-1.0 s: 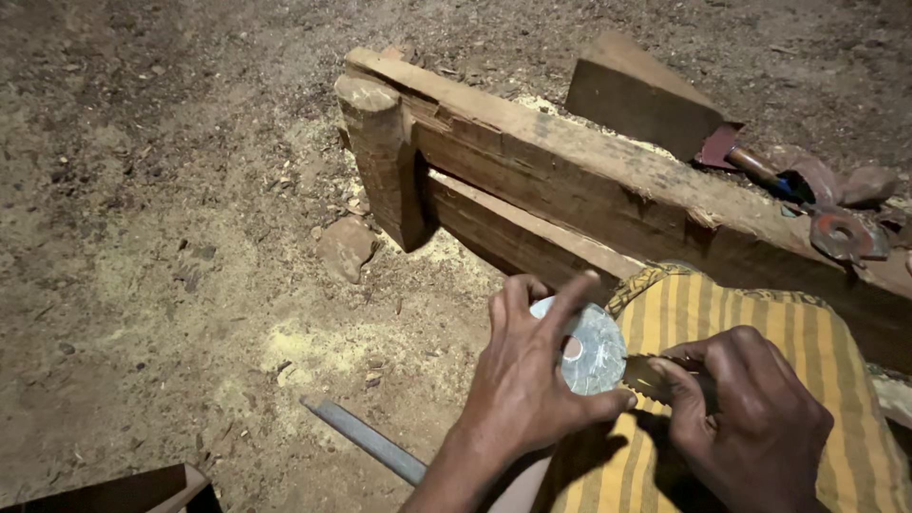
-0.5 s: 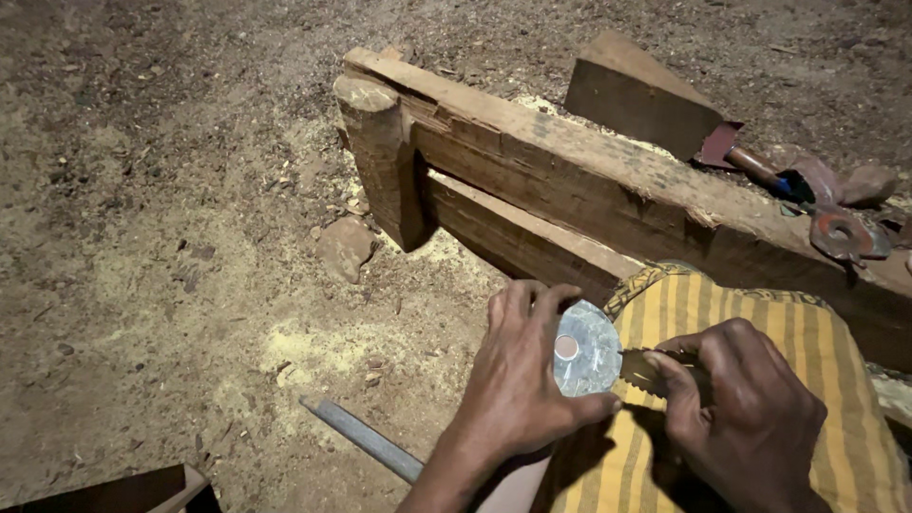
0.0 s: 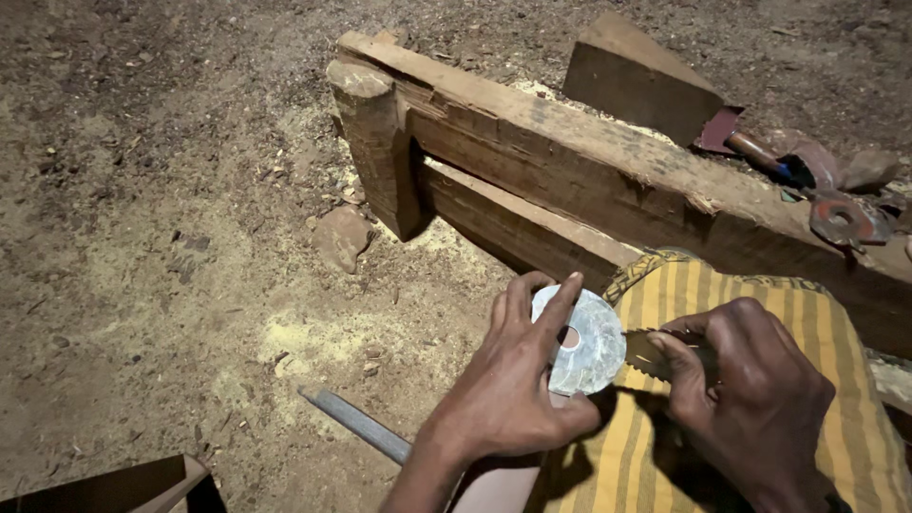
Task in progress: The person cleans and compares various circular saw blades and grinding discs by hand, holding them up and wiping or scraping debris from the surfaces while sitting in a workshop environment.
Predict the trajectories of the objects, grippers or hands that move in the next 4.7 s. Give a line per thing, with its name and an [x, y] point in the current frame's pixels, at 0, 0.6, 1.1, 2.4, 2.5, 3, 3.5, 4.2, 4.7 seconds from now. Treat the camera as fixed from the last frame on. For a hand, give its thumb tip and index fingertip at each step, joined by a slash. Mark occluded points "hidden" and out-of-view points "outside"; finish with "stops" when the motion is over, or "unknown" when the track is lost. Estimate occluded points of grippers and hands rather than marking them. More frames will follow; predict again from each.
left hand: [565, 419]/[566, 277] [596, 390]/[541, 271] [564, 412]/[573, 267] [587, 390]/[553, 265] [589, 385]/[555, 267] [589, 391]/[561, 268] [595, 388]/[556, 271] [600, 381]/[557, 274] [602, 383]/[562, 268]

